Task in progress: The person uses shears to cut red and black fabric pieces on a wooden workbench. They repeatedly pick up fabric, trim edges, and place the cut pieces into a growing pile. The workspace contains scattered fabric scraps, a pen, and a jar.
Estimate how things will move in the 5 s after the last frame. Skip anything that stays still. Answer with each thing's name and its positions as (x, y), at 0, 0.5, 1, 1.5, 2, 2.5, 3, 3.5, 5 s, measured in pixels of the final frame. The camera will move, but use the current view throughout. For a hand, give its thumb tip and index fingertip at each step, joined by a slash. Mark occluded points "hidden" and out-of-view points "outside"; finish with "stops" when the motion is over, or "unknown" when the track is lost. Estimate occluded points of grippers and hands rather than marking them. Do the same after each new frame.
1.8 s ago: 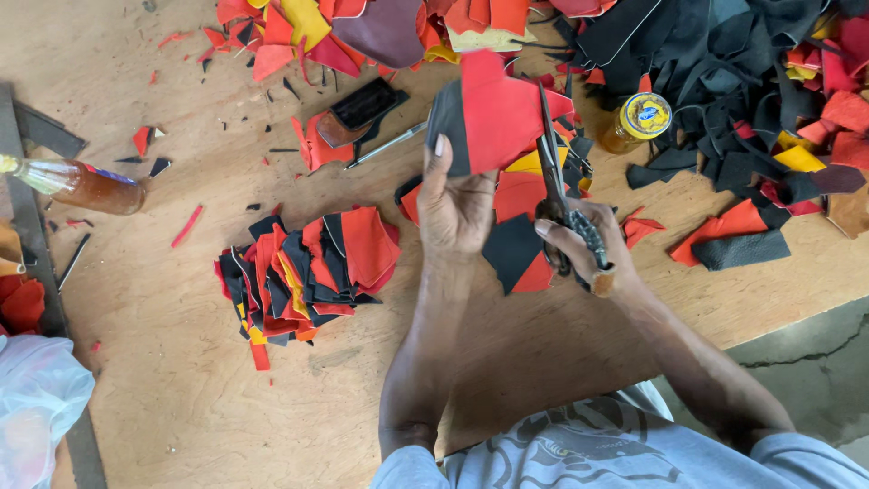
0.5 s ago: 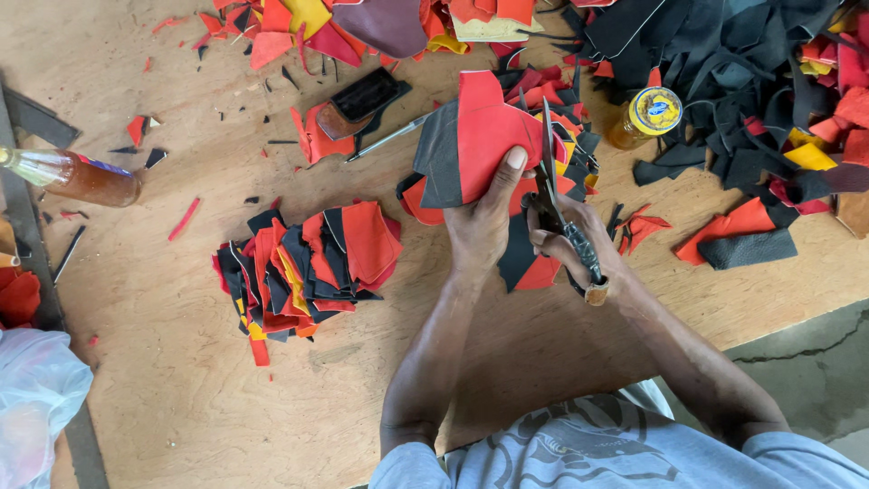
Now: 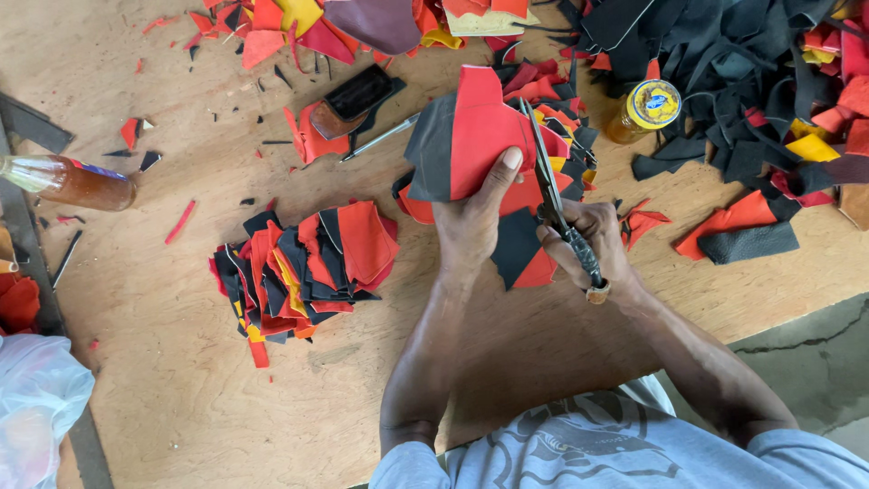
large metal shears: (551, 204) (569, 205) (547, 201) (549, 201) (547, 207) (549, 207) (550, 209) (550, 213) (586, 232)
red and black fabric piece: (470, 140) (471, 141) (479, 151) (473, 155) (476, 156) (480, 168) (489, 182) (498, 194) (526, 215)
left hand: (512, 159)/(504, 150) (504, 159)/(488, 132) (498, 158)/(492, 140) (499, 160)/(495, 144) (495, 155)/(491, 138) (505, 172)/(497, 145) (512, 178)/(511, 159) (516, 167)/(516, 163) (553, 191)/(549, 186)
right hand: (544, 232)/(555, 239) (550, 247)/(557, 235) (535, 240)/(543, 232) (545, 234)/(551, 235) (546, 243)/(550, 243) (553, 247)/(556, 249) (542, 246)/(552, 244) (546, 248)/(554, 249) (583, 268)/(592, 267)

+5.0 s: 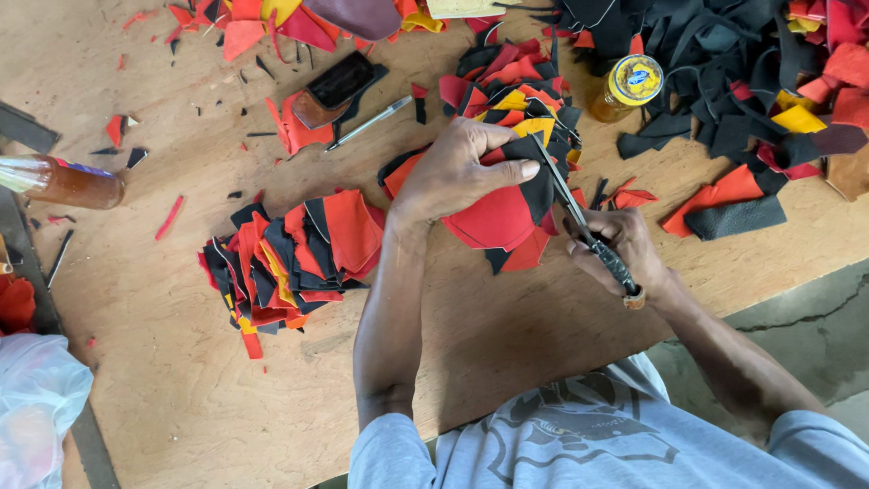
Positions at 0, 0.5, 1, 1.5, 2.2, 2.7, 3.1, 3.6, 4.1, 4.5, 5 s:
large metal shears: (574, 213) (632, 219) (624, 213) (579, 202) (650, 150) (650, 147) (645, 129) (551, 187) (550, 180) (554, 186) (556, 191)
red and black fabric piece: (501, 198) (582, 194) (556, 186) (426, 184) (405, 183) stops
black and orange fabric piece: (519, 251) (519, 251) (519, 251) (519, 251) (521, 230) (518, 189) (511, 163) (471, 125) (472, 126) (476, 129) (479, 136)
left hand: (535, 172)/(532, 168) (611, 188)/(595, 170) (567, 187)/(584, 155) (435, 180)/(426, 148) (514, 234)/(492, 217) (501, 193)/(481, 182) (529, 188)/(523, 170) (507, 127)/(502, 123) (511, 132)/(502, 118) (513, 135)/(505, 129) (500, 134)/(499, 127)
right hand: (573, 250)/(582, 249) (611, 250)/(614, 245) (602, 244)/(617, 263) (563, 235)/(576, 240) (601, 199)/(606, 202) (581, 197)/(606, 184) (576, 177)/(595, 163) (527, 227)/(539, 215) (538, 219)/(540, 213) (548, 219)/(553, 222) (544, 233)/(550, 220)

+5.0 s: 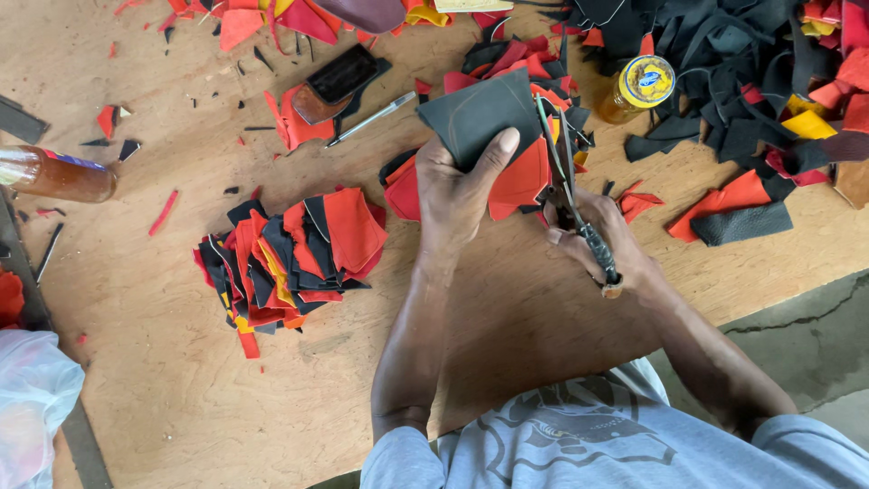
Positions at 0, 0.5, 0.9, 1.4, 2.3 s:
large metal shears: (562, 193) (569, 181) (574, 187) (624, 226) (566, 211)
black and orange fabric piece: (492, 139) (507, 148) (514, 154) (584, 198) (473, 104)
left hand: (509, 135)/(508, 126) (530, 151)/(529, 130) (533, 155)/(536, 137) (601, 201)/(602, 180) (486, 133)/(466, 106)
right hand: (549, 235)/(555, 222) (548, 216)/(540, 193) (568, 222)/(565, 219) (590, 243)/(588, 248) (534, 245)/(544, 246)

